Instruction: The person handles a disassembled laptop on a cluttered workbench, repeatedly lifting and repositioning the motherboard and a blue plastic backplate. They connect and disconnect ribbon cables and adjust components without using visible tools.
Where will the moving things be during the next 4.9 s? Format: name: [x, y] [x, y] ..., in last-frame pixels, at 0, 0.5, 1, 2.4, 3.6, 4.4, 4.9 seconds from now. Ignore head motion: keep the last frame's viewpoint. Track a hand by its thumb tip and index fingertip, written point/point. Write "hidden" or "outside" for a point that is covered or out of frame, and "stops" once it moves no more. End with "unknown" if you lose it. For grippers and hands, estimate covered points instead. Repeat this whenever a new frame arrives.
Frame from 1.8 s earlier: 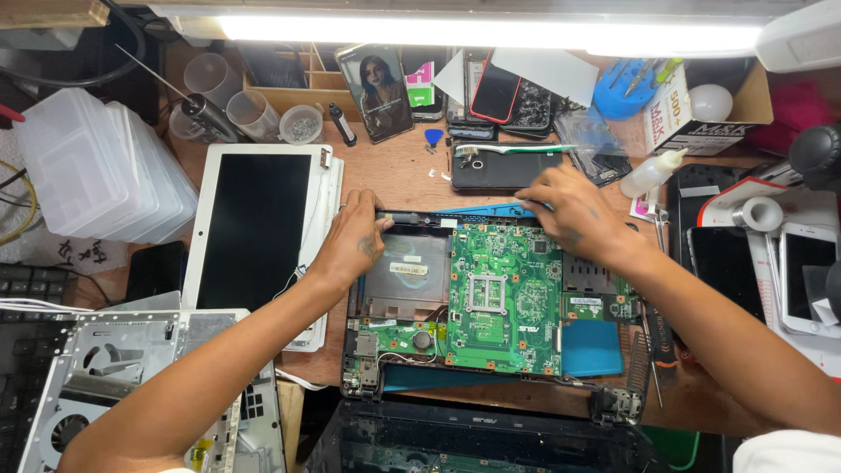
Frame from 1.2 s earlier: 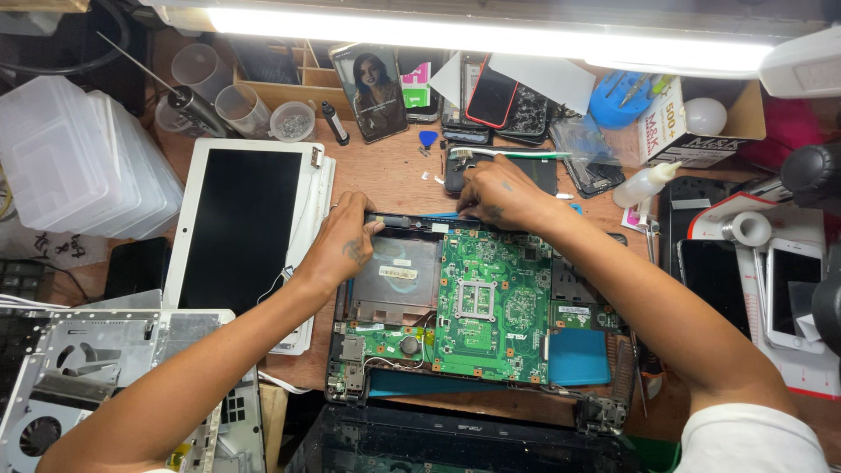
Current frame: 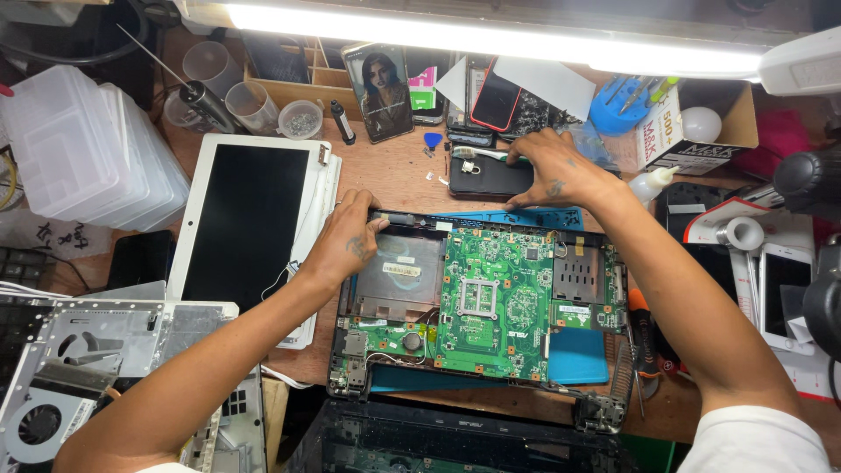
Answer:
blue silicone repair mat: [506, 218] [506, 218] [506, 218] [466, 218] [461, 217] [457, 209] [454, 203]
black phone with green-white toothbrush: [503, 172] [500, 173] [515, 102] [516, 112] stops
thin metal spudger: hidden hidden [520, 194] [472, 193] [468, 193] [470, 182] [471, 167]
right hand: [512, 214]/[514, 164] [516, 204]/[508, 165] [522, 135]/[538, 97] [484, 215]/[483, 209] [479, 212]/[479, 208] [485, 189]/[485, 185] [484, 174]/[482, 168]

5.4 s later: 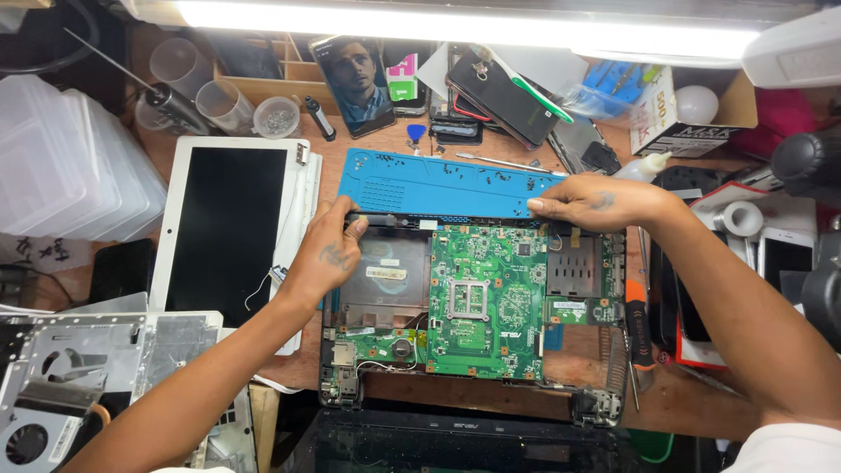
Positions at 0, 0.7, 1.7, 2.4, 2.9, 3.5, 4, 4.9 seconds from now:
left hand: [363, 220]/[357, 215] [361, 223]/[356, 218] [367, 225]/[365, 213] [368, 226]/[366, 216] [373, 237]/[364, 208] [433, 303]/[432, 300] [437, 298]/[428, 303] [420, 303]/[427, 306]
right hand: [530, 206]/[542, 216] [563, 232]/[578, 238] [537, 221]/[535, 204] [558, 222]/[559, 216] [586, 291]/[583, 269] [572, 355]/[572, 342] [564, 371]/[560, 352] [547, 396]/[555, 373]

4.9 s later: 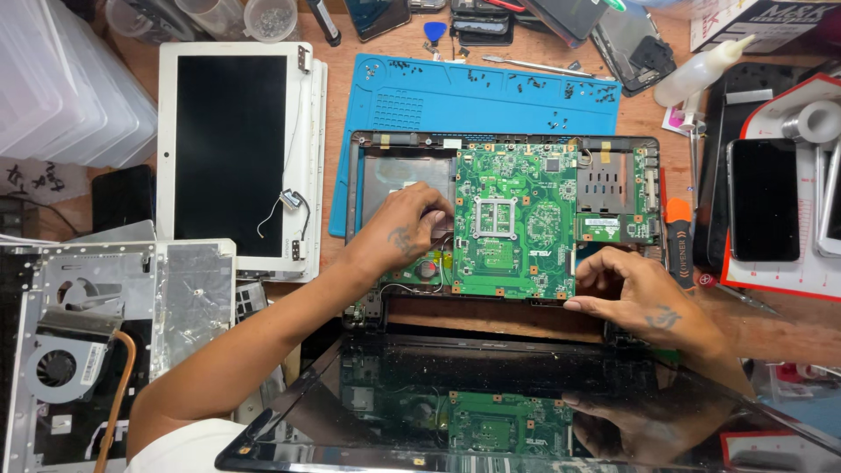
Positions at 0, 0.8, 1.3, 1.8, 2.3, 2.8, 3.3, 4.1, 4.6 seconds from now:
left hand: [439, 214]/[447, 218] [440, 217]/[448, 221] [444, 231]/[443, 232] [451, 247]/[436, 239] [445, 246]/[434, 236] [454, 227]/[452, 213] [456, 219]/[447, 220] [456, 218]/[446, 197] [460, 219]/[452, 195]
right hand: [571, 306]/[580, 284] [566, 298]/[576, 283] [561, 293]/[575, 285] [561, 293]/[573, 283] [564, 294]/[576, 281] [596, 280]/[605, 261] [619, 258]/[629, 238] [639, 264]/[637, 242] [579, 299]/[577, 285]

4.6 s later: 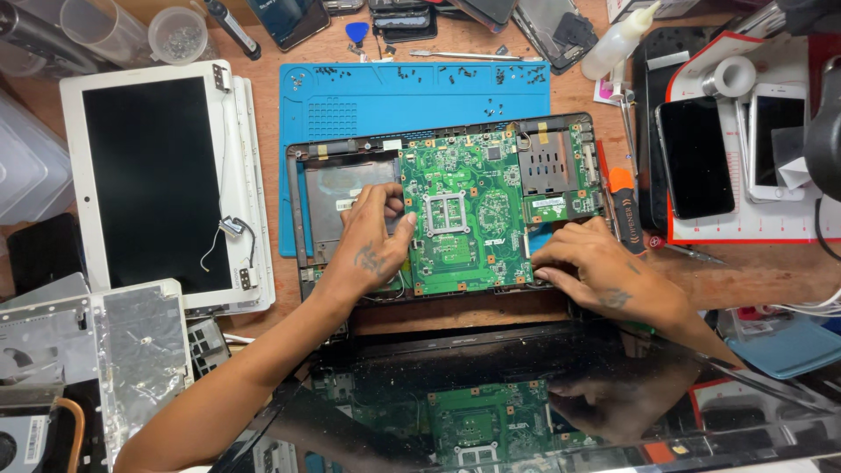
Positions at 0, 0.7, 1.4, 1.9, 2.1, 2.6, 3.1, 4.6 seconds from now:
green ASUS motherboard: [465, 213] [464, 214] [463, 217] [464, 216] [463, 217] [462, 215] [463, 213] [455, 196]
left hand: [411, 219]/[399, 197] [389, 223]/[398, 197] [390, 227]/[399, 202] [394, 229]/[398, 202] [392, 228]/[396, 201] [390, 220]/[395, 196] [394, 216]/[394, 196] [539, 246]/[537, 219]
right hand: [539, 277]/[535, 264] [533, 280]/[538, 271] [531, 282]/[538, 273] [528, 281]/[537, 269] [532, 286]/[537, 270] [532, 292]/[536, 270] [532, 293]/[537, 269] [580, 226]/[604, 188]

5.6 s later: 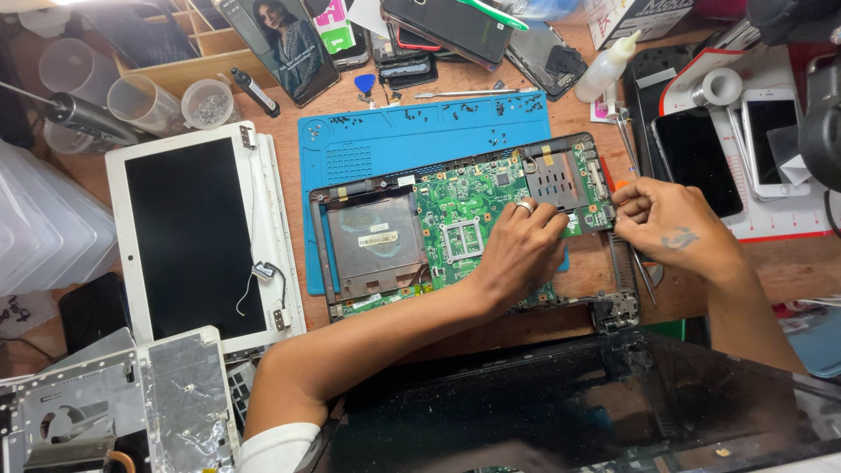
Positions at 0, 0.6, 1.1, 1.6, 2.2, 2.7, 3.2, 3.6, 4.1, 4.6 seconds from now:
green ASUS motherboard: [474, 223] [491, 241] stops
left hand: [558, 244]/[556, 228] [477, 208]/[490, 186] [400, 227]/[403, 217] [423, 218]/[406, 190] [428, 217]/[409, 191] [415, 211]/[412, 192] [415, 217]/[408, 200] [418, 214]/[410, 201] stops
right hand: [624, 220]/[620, 202] [621, 215]/[623, 197] [573, 201]/[571, 179] [550, 216]/[545, 193] [551, 267]/[546, 245] [561, 278]/[552, 244] [564, 281]/[553, 244] [563, 282]/[554, 245] [565, 283]/[557, 245] [565, 224]/[565, 205]

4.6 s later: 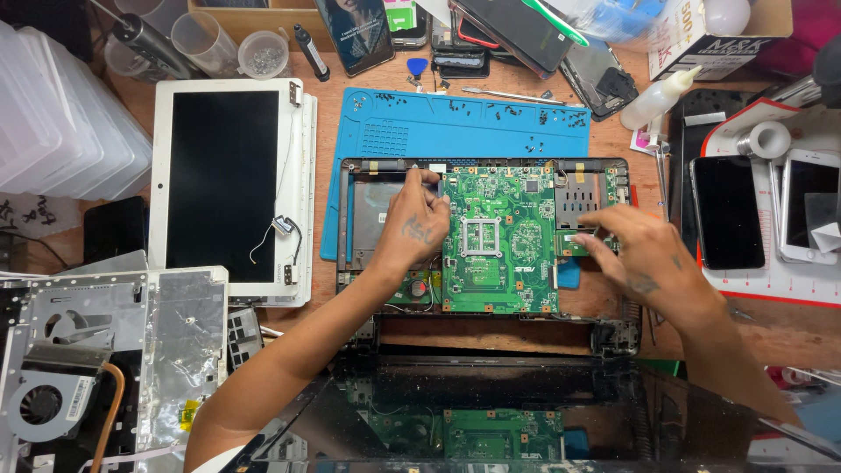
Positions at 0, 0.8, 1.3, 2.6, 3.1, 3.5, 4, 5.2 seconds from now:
right hand: [580, 241]/[584, 223] [560, 192]/[562, 181] [564, 185]/[559, 179] [566, 190]/[563, 182] [575, 180]/[572, 173] [574, 181]/[567, 169] [585, 219]/[586, 201] [582, 229]/[582, 211]

